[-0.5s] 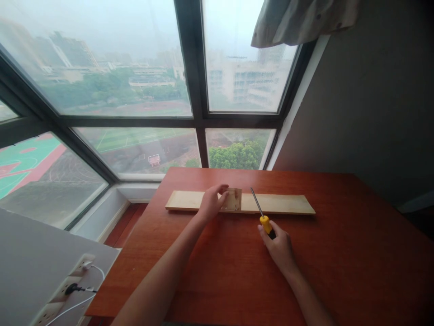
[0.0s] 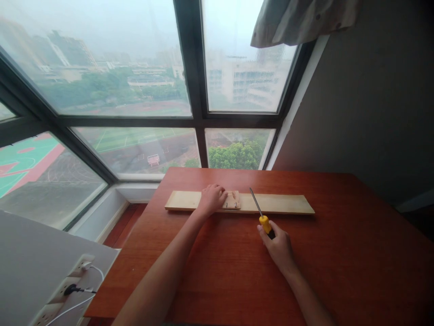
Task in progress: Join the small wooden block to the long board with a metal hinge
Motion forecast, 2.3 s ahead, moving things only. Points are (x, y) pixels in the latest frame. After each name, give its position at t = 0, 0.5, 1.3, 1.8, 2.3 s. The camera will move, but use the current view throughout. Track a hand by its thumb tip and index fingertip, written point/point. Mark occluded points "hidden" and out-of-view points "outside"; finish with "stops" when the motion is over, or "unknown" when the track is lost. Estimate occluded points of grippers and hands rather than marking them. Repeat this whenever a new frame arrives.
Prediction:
small wooden block with metal hinge: (231, 199) (233, 206) (233, 224) (231, 224) (237, 221)
left hand: (226, 193)/(225, 193) (226, 200)/(228, 200) (224, 238)/(228, 239) (211, 209)/(215, 201) (217, 207)/(221, 201)
right hand: (259, 227)/(266, 237) (259, 227)/(265, 236) (258, 227)/(265, 237) (263, 224)/(261, 231) (269, 221)/(267, 220)

